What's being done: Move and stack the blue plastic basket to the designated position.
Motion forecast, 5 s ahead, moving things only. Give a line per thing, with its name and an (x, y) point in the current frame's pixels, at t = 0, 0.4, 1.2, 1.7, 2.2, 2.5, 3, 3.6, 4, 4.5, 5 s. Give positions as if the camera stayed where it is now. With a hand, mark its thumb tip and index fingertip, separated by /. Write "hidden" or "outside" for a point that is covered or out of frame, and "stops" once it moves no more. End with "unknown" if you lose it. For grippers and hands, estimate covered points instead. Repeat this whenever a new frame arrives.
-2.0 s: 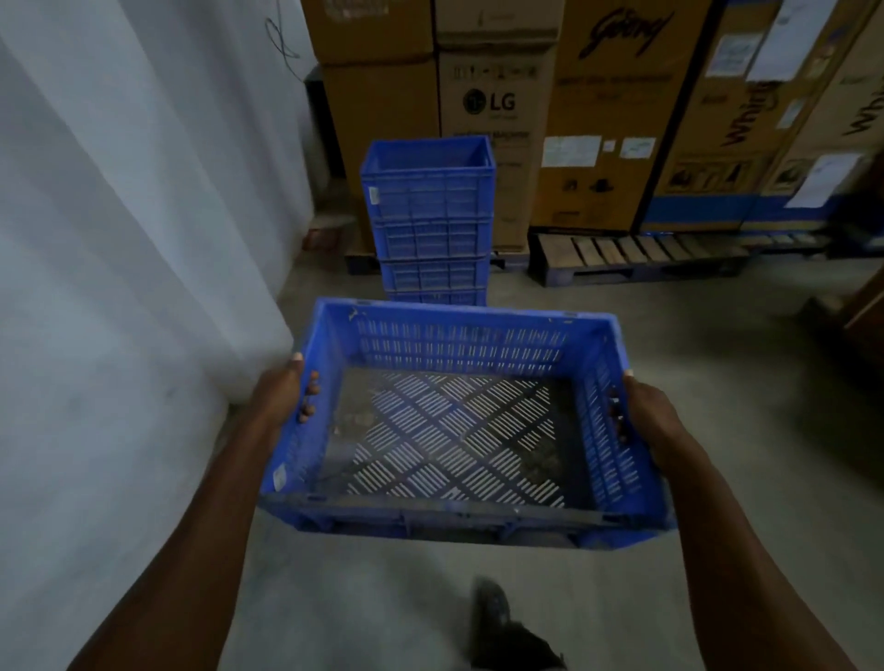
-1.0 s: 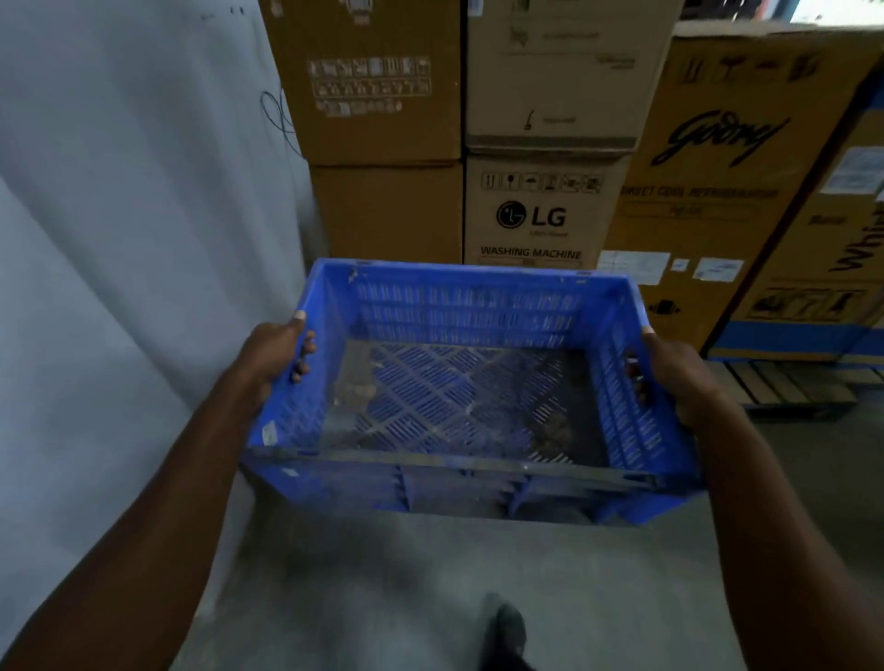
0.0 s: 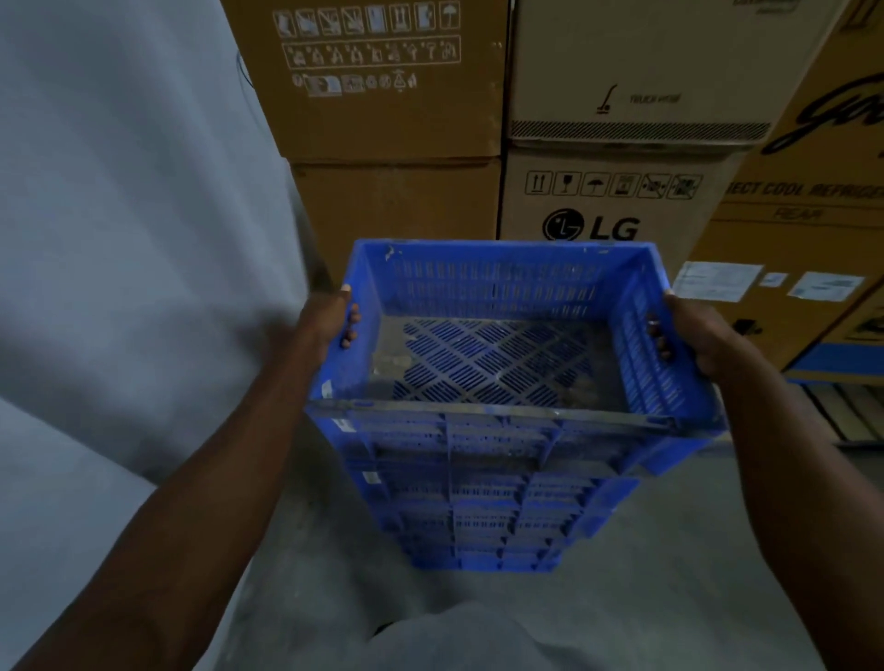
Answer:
left hand: (349, 286)/(356, 312) (353, 288)/(361, 312) (346, 294)/(358, 319) (343, 296)/(351, 317) (432, 289)/(401, 247) (556, 296)/(536, 249) outside unknown
right hand: (665, 291)/(648, 321) (653, 282)/(637, 309) (648, 291)/(634, 317) (648, 294)/(636, 319) (647, 292)/(685, 266) (715, 350)/(757, 326) outside unknown

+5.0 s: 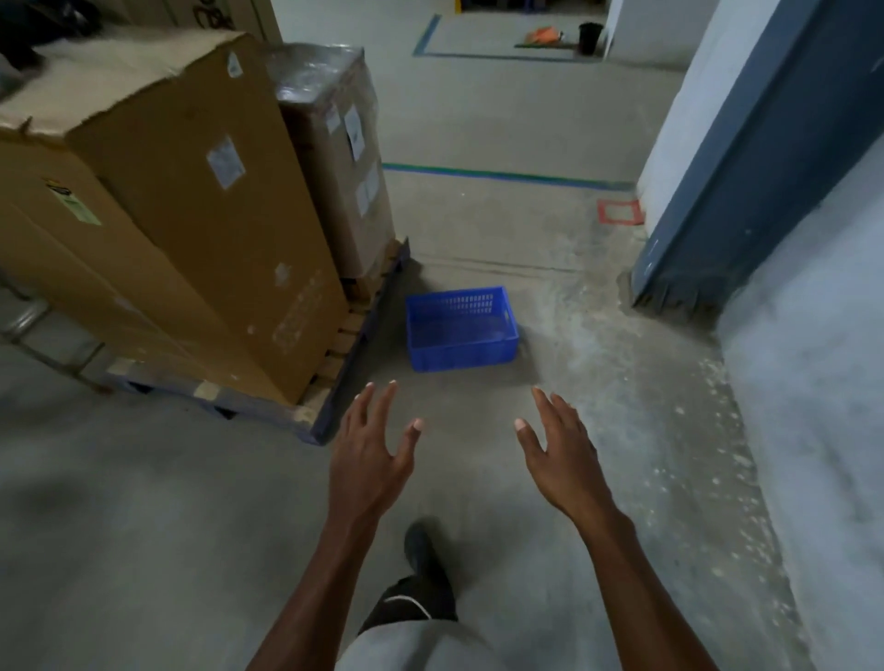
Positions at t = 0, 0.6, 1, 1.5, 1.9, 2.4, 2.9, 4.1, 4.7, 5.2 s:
blue crate with solid bottom: (461, 328) (461, 328) (461, 328) (461, 328) (462, 328) (466, 313) (474, 213) (560, 171) (619, 330) outside
left hand: (417, 422)/(392, 382) (457, 233)/(444, 220) (451, 225)/(438, 227) (433, 304)/(424, 308) (413, 317)/(404, 324) (409, 300)/(414, 306) (407, 188)/(412, 197) (516, 85)/(512, 107) (673, 189)/(651, 214) (854, 571)/(781, 564)
right hand: (522, 422)/(540, 389) (519, 243)/(534, 234) (504, 217)/(510, 219) (500, 288)/(509, 291) (504, 306)/(509, 315) (513, 285)/(511, 295) (539, 178)/(535, 194) (665, 168)/(646, 188) (672, 435)/(636, 432) outside

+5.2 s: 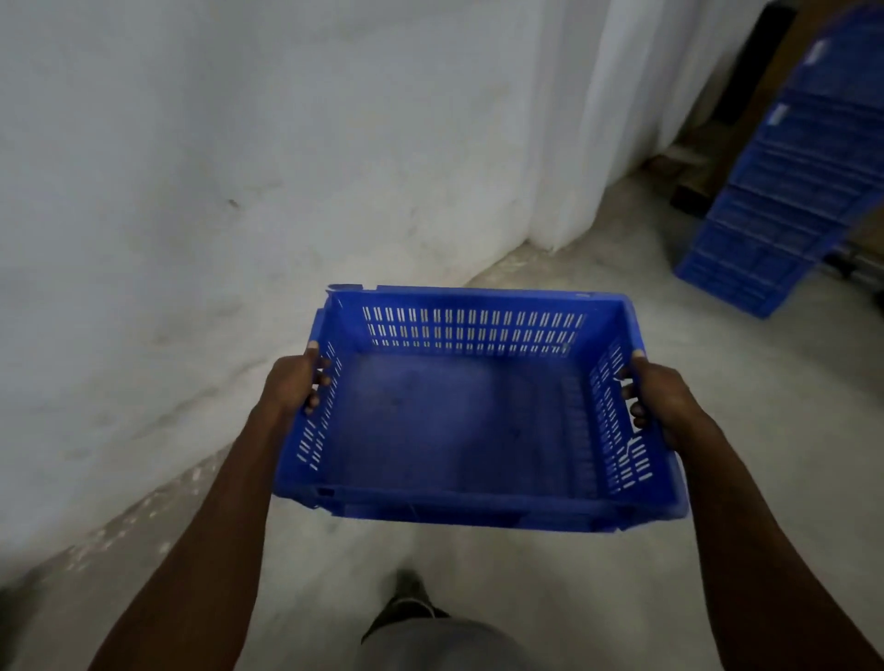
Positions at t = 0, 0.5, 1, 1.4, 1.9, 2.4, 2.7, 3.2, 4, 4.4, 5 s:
blue crate with solid bottom: (477, 408) (643, 267) (775, 190) (847, 122) outside outside outside outside outside outside outside
left hand: (313, 340)/(328, 371) (541, 183)/(540, 212) (689, 119)/(684, 143) (758, 64)/(753, 87) outside outside outside outside outside outside outside
right hand: (637, 351)/(619, 380) (811, 266)/(777, 294) outside outside outside outside outside outside outside outside outside

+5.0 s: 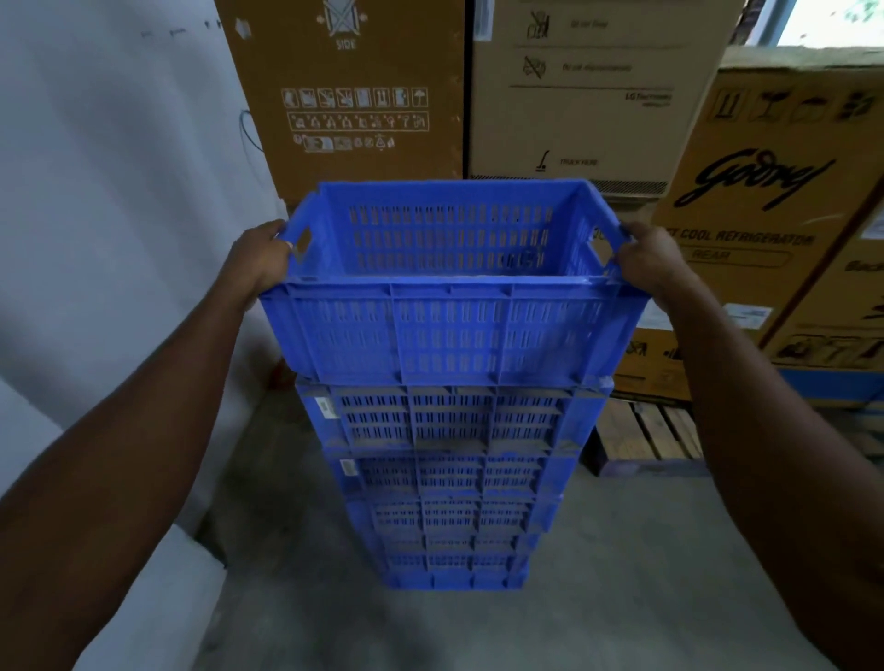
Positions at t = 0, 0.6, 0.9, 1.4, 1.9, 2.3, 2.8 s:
left hand: (286, 241)/(283, 224) (292, 241)/(293, 237) (292, 240)/(291, 233) (297, 236)/(301, 232) (289, 244)/(284, 242) (295, 240)/(285, 235) (295, 240)/(286, 228)

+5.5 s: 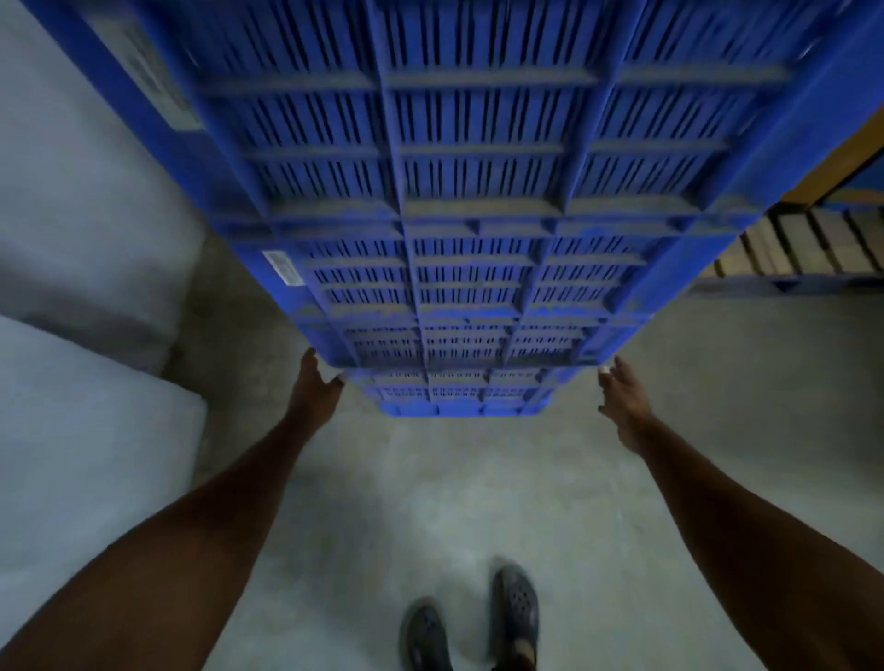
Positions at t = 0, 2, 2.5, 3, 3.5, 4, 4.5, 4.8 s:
left hand: (344, 376)/(314, 349) (339, 356)/(335, 361) unknown
right hand: (600, 370)/(616, 359) (586, 339)/(591, 334) (557, 398)/(570, 376) (561, 378)/(558, 374) (660, 269)/(695, 247) unknown

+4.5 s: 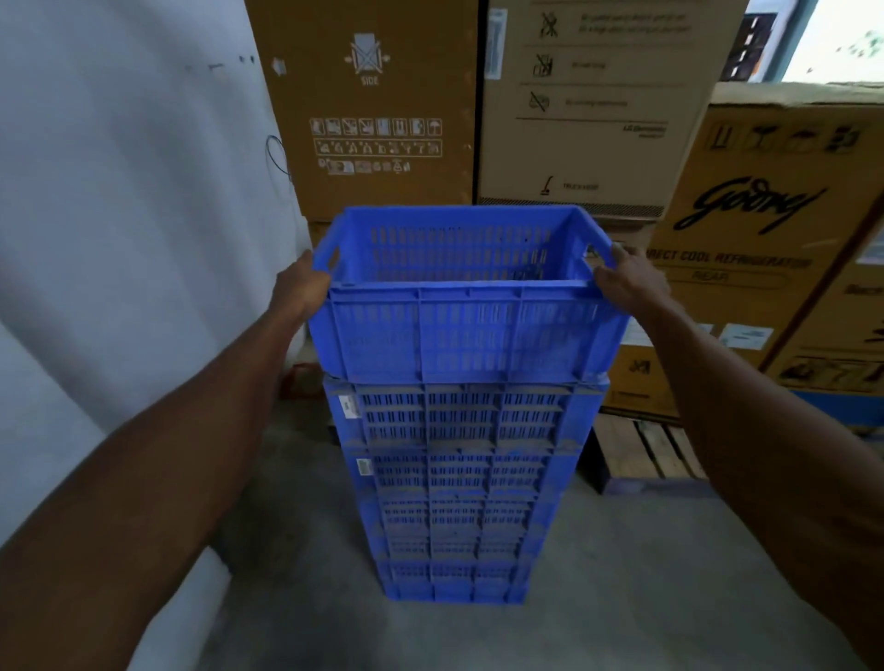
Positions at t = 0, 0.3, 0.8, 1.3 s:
left hand: (317, 277)/(314, 264) (314, 255)/(301, 241) (314, 263)/(311, 254) (316, 262)/(310, 252)
right hand: (600, 267)/(614, 256) (612, 274)/(615, 265) (617, 272)/(616, 250) (613, 264)/(611, 251)

